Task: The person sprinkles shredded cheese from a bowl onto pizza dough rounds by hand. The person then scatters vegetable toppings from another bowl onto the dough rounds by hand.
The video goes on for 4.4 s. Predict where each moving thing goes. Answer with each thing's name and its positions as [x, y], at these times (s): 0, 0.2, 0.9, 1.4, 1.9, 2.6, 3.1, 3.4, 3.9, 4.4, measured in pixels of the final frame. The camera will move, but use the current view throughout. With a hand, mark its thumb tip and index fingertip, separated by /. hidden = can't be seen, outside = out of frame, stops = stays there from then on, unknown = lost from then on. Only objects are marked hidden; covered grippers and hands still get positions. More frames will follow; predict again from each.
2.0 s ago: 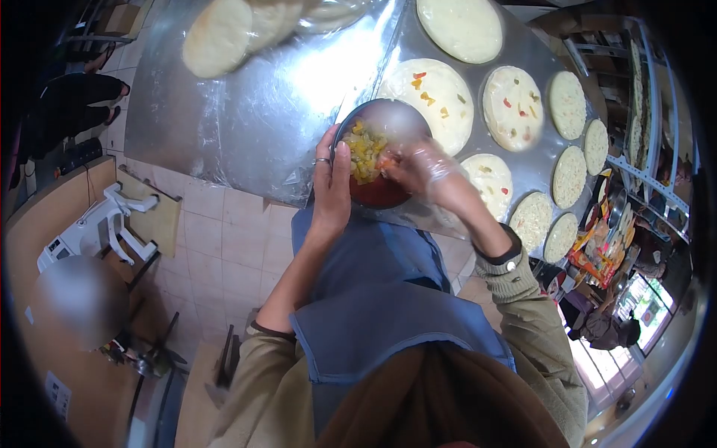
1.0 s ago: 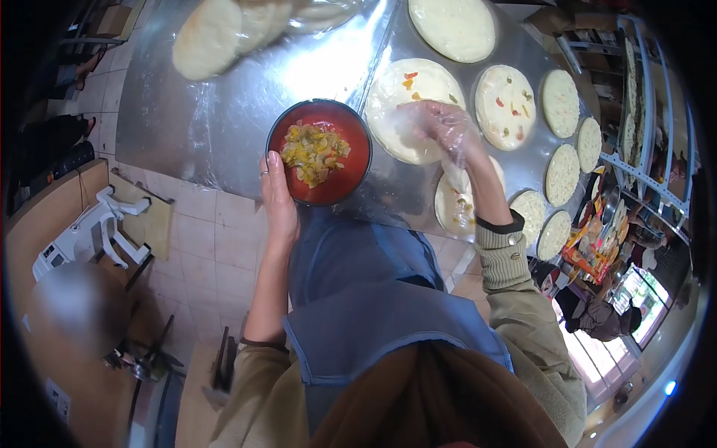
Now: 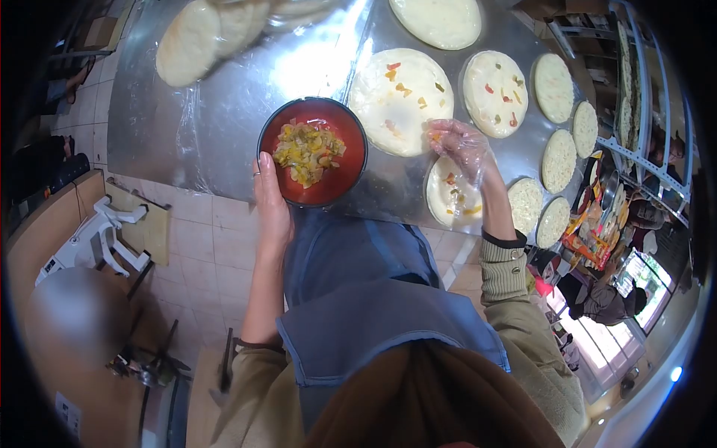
red bowl of chopped vegetables: [313, 151] [319, 151] [366, 155] [345, 147] [339, 145] [356, 145] [362, 138] [355, 135] [323, 134] [311, 138]
left hand: [258, 158]/[272, 146] [264, 158]/[277, 143] [321, 151]/[319, 131] [295, 146]/[304, 132] [286, 146]/[299, 131] [307, 142]/[314, 125] [313, 131]/[319, 119] [305, 131]/[311, 117] [269, 138]/[285, 126] [257, 144]/[269, 135]
right hand: [440, 135]/[432, 125] [435, 130]/[432, 120] [377, 162]/[374, 150] [427, 111]/[421, 103] [421, 111]/[424, 105] [378, 144]/[369, 138] [394, 133]/[386, 128] [398, 122]/[391, 121] [430, 61]/[425, 62] [452, 81]/[447, 82]

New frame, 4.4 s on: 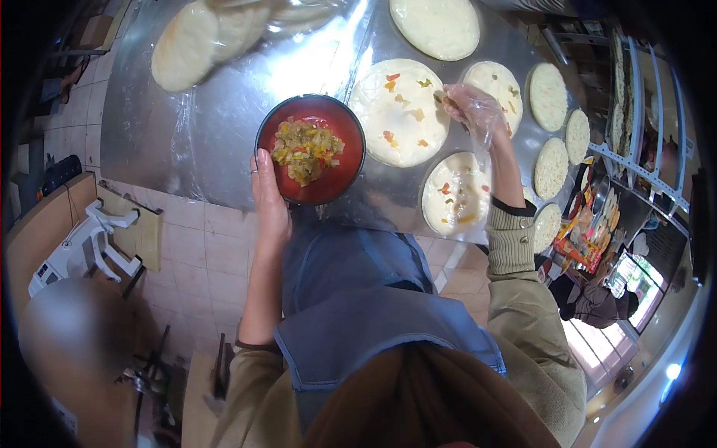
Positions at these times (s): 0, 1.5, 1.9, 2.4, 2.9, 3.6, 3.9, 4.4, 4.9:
red bowl of chopped vegetables: [310, 149] [346, 164] [335, 156] [289, 150] [311, 146] [360, 132] [392, 108] [430, 68] [407, 45]
left hand: [257, 156]/[267, 145] [296, 160]/[305, 142] [284, 156]/[295, 139] [237, 162]/[252, 148] [256, 149]/[275, 134] [302, 127]/[313, 108] [335, 93]/[343, 78] [381, 40]/[387, 44] [351, 28]/[364, 29]
right hand: [451, 93]/[446, 94] [346, 170]/[348, 165] [373, 143]/[364, 139] [386, 118]/[383, 110] [374, 136]/[373, 127] [388, 116]/[371, 110] [413, 102]/[404, 94] [476, 37]/[449, 36] [482, 4]/[467, 1]

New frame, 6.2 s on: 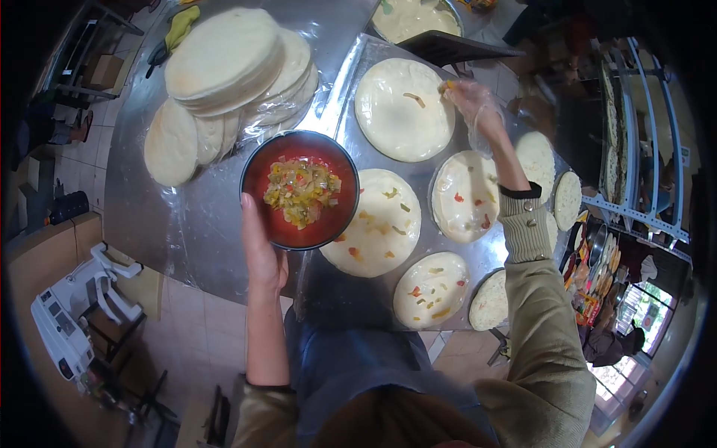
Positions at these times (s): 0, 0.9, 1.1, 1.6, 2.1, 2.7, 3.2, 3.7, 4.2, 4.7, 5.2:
red bowl of chopped vegetables: [300, 189] [289, 204] [291, 204] [297, 201] [316, 188] [355, 187] [361, 178] [359, 169] [339, 160] [308, 168] [335, 163]
yellow pepper strip: [447, 86] [421, 137] [438, 130] [442, 104] [433, 110] stops
small red pepper piece: hidden hidden hidden hidden hidden hidden [375, 166] [387, 125] [414, 85] [407, 60] [403, 70]
left hand: [241, 197]/[264, 175] [232, 215]/[255, 193] unknown
right hand: [448, 92]/[444, 88] [423, 144]/[425, 136] [438, 133]/[443, 129] [446, 93]/[445, 96] [447, 115]/[445, 116] [355, 174]/[350, 169] [384, 161]/[372, 153] [397, 132]/[385, 123] [434, 84]/[416, 73] [410, 61]/[408, 53] [338, 160]/[325, 143]

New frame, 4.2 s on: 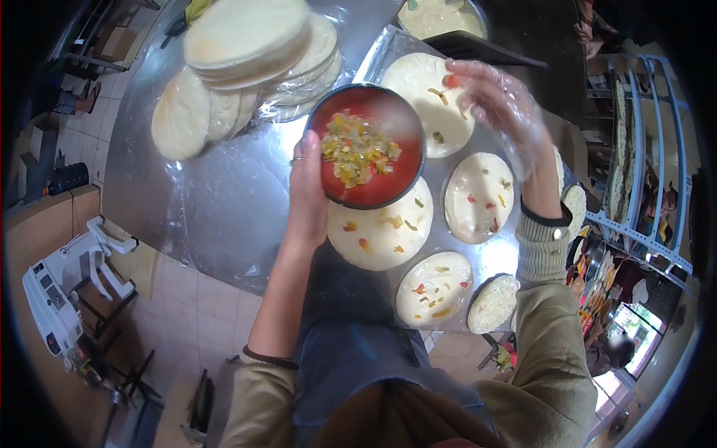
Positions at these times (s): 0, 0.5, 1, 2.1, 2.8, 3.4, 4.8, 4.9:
red bowl of chopped vegetables: [365, 147] [333, 151] [363, 149] [347, 152] hidden hidden [370, 159] [371, 158]
small red pepper piece: [450, 81] [436, 56] [438, 64] stops
left hand: [305, 135]/[332, 126] [272, 148]/[300, 132] [306, 142]/[323, 131] [290, 146]/[310, 138] unknown
right hand: [471, 82]/[453, 69] [439, 58]/[437, 50] [366, 146]/[355, 127] [463, 95]/[449, 88] [432, 74]/[428, 69] [444, 110]/[440, 106] [382, 151]/[375, 153] [385, 152]/[378, 150]

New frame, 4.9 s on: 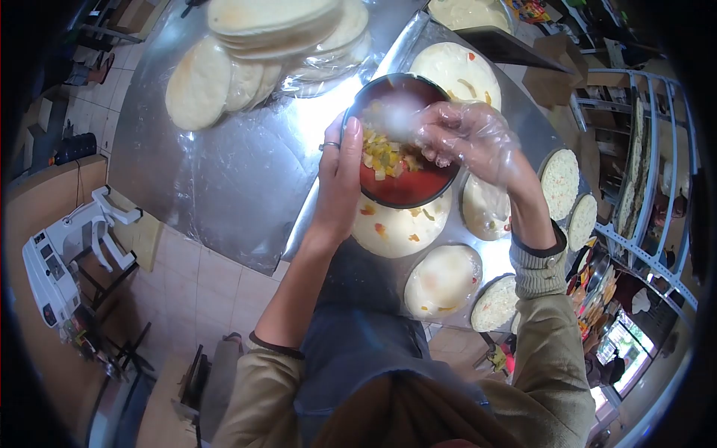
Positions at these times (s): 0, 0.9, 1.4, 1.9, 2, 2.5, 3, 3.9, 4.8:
red bowl of chopped vegetables: [402, 141] [389, 132] [354, 135] [360, 133] [363, 134] [387, 140] [394, 137] [349, 138] [376, 135]
left hand: [348, 121]/[363, 110] [333, 116]/[352, 112] [293, 126]/[312, 121] [297, 123]/[323, 114] [303, 122]/[327, 115] [332, 125]/[349, 115] [339, 121]/[358, 112] [287, 131]/[310, 119] [317, 119]/[338, 112]
right hand: [419, 136]/[410, 133] [464, 74]/[454, 71] [452, 52]/[453, 51] [454, 81]/[448, 72] [451, 80]/[445, 71] [371, 149]/[365, 142] [406, 143]/[397, 129] [451, 89]/[439, 81] [492, 98]/[479, 85]

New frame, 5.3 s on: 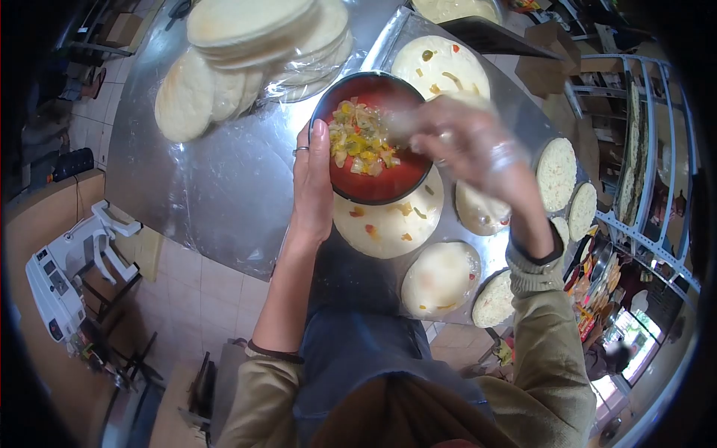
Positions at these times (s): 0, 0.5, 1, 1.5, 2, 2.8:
red bowl of chopped vegetables: [372, 138] [391, 147] [403, 144] [343, 157] [323, 166] [277, 192]
left hand: [314, 125]/[334, 116] [337, 130]/[353, 119] [348, 127]/[363, 118] [283, 154]/[303, 132] [260, 168]/[276, 148] [213, 201]/[235, 172]
right hand: [420, 143]/[408, 126] [390, 149]/[386, 137] [463, 106]/[432, 108] [480, 60]/[480, 61] [481, 66]/[478, 64] [473, 114]/[475, 109]

